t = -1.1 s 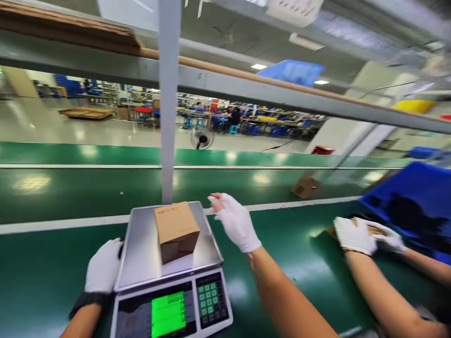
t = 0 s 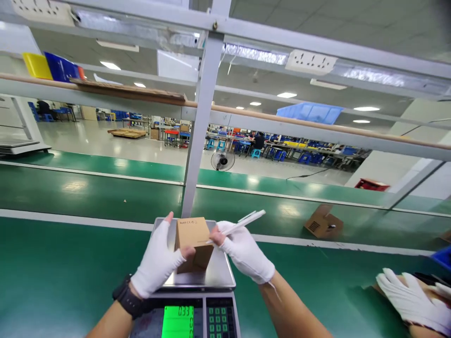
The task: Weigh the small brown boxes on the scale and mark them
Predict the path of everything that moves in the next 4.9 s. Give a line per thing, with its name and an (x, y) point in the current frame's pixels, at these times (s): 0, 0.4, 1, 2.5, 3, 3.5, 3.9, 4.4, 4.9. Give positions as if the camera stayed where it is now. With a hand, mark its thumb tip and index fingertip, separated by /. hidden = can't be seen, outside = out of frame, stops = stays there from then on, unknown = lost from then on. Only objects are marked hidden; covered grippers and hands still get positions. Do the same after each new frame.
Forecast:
white marker pen: (238, 225) (211, 210) (211, 210) (268, 290) (274, 293) (223, 241) (255, 280) (277, 286) (241, 222)
small brown cardboard box: hidden (376, 285) (376, 285) (252, 261) (264, 287) (218, 234) (200, 243) stops
left hand: (189, 244)/(170, 215) (194, 246)/(178, 219) (194, 245)/(178, 219) unknown
right hand: (211, 229)/(215, 239) (193, 215)/(197, 232) (195, 214)/(198, 229) (255, 285)/(264, 257) (264, 298)/(265, 267) (222, 235)/(222, 216) (242, 261)/(238, 261) (256, 277)/(257, 296) (211, 225)/(211, 233)

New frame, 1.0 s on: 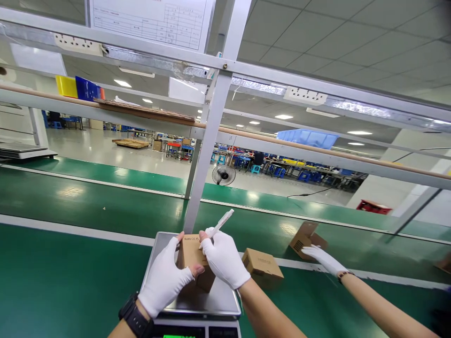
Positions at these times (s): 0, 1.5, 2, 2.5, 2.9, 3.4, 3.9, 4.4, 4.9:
white marker pen: (218, 227) (275, 322) (283, 326) (229, 261) (262, 308) (287, 317) (249, 241) (221, 227) (222, 227)
small brown cardboard box: (262, 268) (259, 285) (273, 318) (224, 253) (204, 262) stops
right hand: (202, 231)/(204, 247) (262, 315)/(270, 282) (272, 331)/(272, 293) (228, 255)/(228, 234) (247, 285)/(242, 285) (263, 305)/(264, 328) (219, 243)/(218, 252) (206, 232)/(206, 249) (208, 231)/(209, 248)

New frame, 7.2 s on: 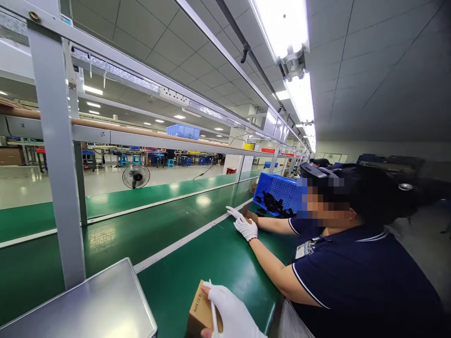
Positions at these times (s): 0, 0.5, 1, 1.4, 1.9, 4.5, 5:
white marker pen: (213, 310) (120, 311) (208, 322) (195, 298) (135, 273) (215, 314) (194, 295)
small brown cardboard box: (204, 312) (123, 292) (95, 334) (95, 334) (88, 333) hidden hidden
small brown cardboard box: hidden hidden hidden hidden hidden (198, 302) (181, 294)
right hand: (204, 329)/(199, 285) (112, 314)/(121, 274) (184, 302)/(180, 308) (177, 304)/(184, 324) (83, 314)/(103, 317) (210, 319)/(204, 288) unknown

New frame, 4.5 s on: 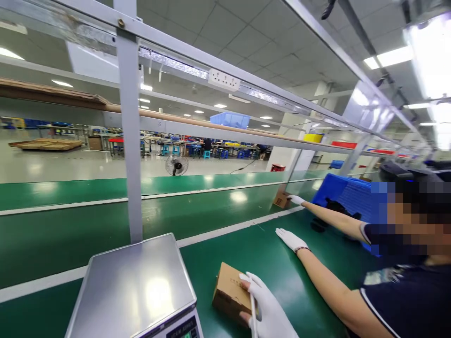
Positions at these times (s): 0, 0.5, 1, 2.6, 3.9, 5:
white marker pen: (253, 312) (233, 286) (211, 257) hidden (152, 230) (155, 227)
small brown cardboard box: (233, 293) (218, 279) (200, 263) (147, 279) (145, 269) (148, 268)
left hand: (112, 260)/(118, 274) outside/(65, 332) (48, 337)/outside outside (136, 287)/(118, 251) (137, 288)/(119, 252)

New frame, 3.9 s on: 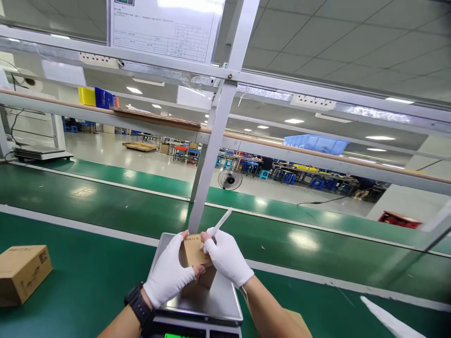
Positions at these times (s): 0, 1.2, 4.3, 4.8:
white marker pen: (218, 227) (219, 226) (236, 268) outside
small brown cardboard box: (296, 324) hidden (207, 244) (204, 265)
right hand: (203, 232)/(205, 248) (206, 232)/(206, 247) (223, 255)/(227, 236) (273, 334)/outside

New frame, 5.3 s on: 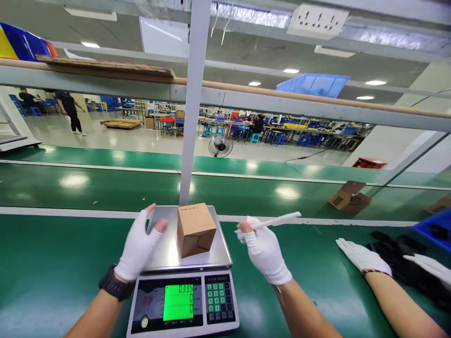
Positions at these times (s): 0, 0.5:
white marker pen: (271, 223) (211, 197)
left hand: (163, 222)/(153, 208) (195, 229)/(180, 205)
right hand: (240, 224)/(240, 239) (196, 204)/(199, 217)

